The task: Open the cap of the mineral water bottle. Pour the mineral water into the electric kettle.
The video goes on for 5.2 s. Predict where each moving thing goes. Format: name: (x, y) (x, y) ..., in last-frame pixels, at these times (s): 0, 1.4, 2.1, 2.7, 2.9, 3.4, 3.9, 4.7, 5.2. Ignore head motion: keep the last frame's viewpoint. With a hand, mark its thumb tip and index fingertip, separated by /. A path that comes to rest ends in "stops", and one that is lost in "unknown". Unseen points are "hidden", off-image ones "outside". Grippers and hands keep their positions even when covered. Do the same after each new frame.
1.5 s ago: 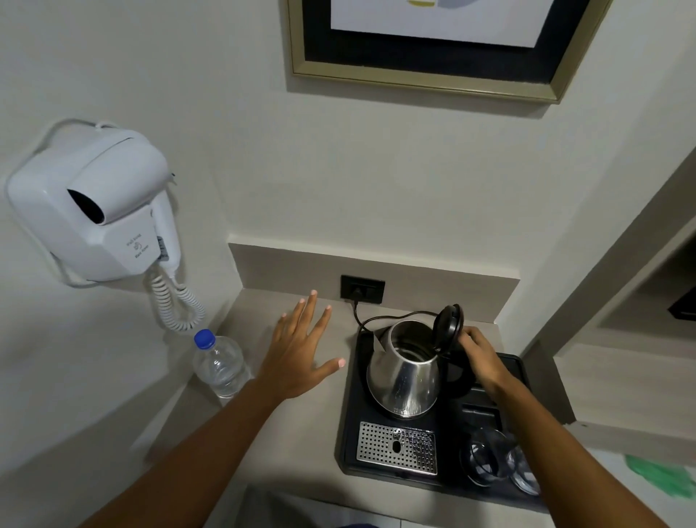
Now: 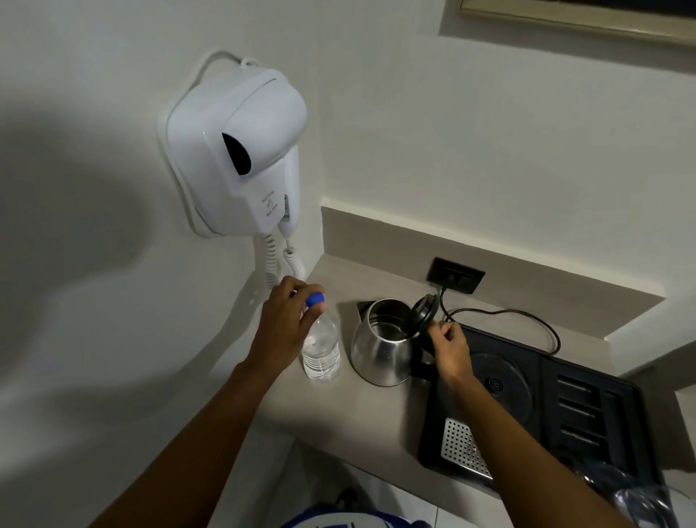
clear plastic water bottle: (320, 344) (310, 330) (311, 374) (318, 368) (316, 368) (316, 366) (318, 364) (325, 346) (298, 334)
blue bottle cap: (314, 299) (299, 407) stops
left hand: (321, 299)/(320, 290) (343, 349)/(319, 322) (344, 379)/(328, 353) (354, 377)/(335, 349) (353, 377)/(336, 348) (352, 377)/(334, 350) (352, 377)/(332, 350) (356, 362)/(337, 332) (328, 352)/(302, 328)
right hand: (428, 323)/(437, 337) (428, 321)/(435, 337) (427, 318)/(438, 337) (427, 315)/(437, 339) (431, 318)/(434, 336) (432, 319)/(444, 311) stops

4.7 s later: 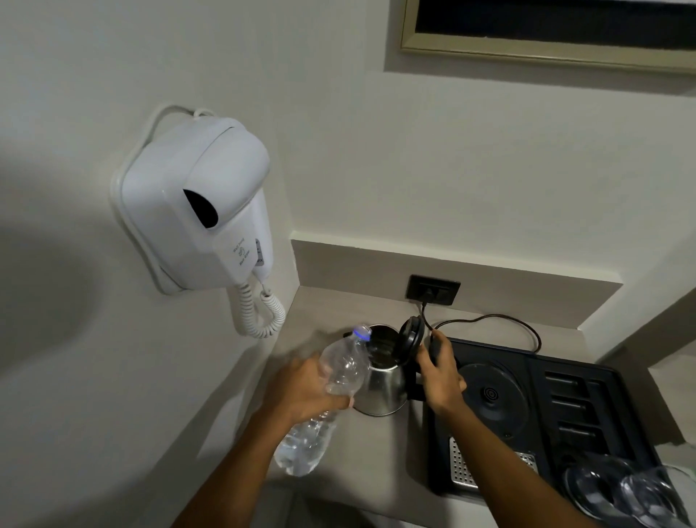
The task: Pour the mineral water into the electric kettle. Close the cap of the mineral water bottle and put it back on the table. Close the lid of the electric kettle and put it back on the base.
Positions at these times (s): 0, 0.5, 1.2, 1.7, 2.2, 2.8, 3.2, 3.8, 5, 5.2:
stainless steel electric kettle with black lid and handle: (381, 375) (374, 372) (375, 371) (375, 372) (375, 372) (375, 372) (375, 371) (379, 373) (387, 372) (407, 362)
clear plastic water bottle: (324, 402) (296, 391) stops
blue bottle cap: (298, 459) (298, 459) (291, 454) (259, 386) (276, 368) (287, 359) stops
left hand: (353, 401)/(328, 371) (322, 393)/(290, 372) (296, 459)/(287, 461) (267, 401)/(258, 387) (281, 380)/(276, 352) (297, 364)/(284, 356) (295, 363)/(296, 350) (367, 393)/(361, 343) (387, 363)/(376, 335) (415, 356)/(398, 320)
right hand: (422, 341)/(431, 327) (420, 341)/(429, 328) (422, 341)/(431, 328) (423, 342)/(431, 328) (422, 342)/(431, 328) (422, 339)/(431, 328) (422, 341)/(431, 328) (402, 334)/(427, 321) (409, 371)/(417, 366) (440, 363)/(445, 355)

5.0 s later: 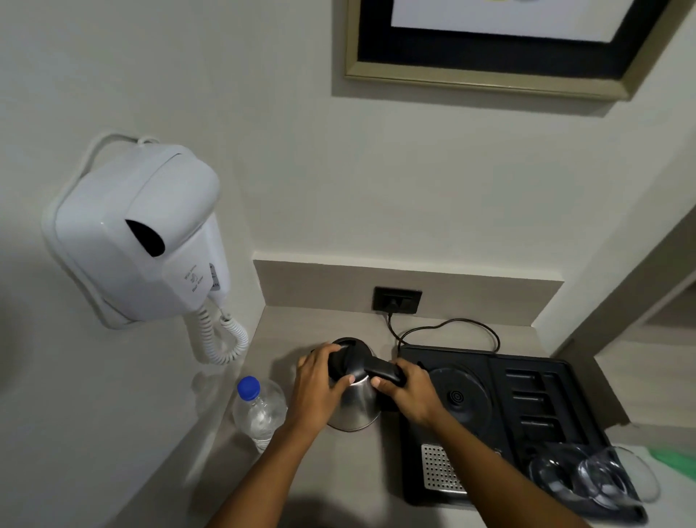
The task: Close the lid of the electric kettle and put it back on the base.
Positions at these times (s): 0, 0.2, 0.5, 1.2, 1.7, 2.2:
stainless steel electric kettle with black lid and handle: (353, 386) (371, 375) (440, 368) (482, 389) (485, 391) (485, 394)
left hand: (353, 378)/(340, 350) (379, 368)/(360, 334) (450, 362)/(429, 317) (494, 378)/(461, 341) (486, 378)/(460, 346) (474, 376)/(458, 341)
right hand: (375, 383)/(383, 377) (403, 372)/(407, 363) (476, 367)/(477, 358) (540, 358)/(523, 358) (539, 359)/(530, 364) (541, 361)/(537, 362)

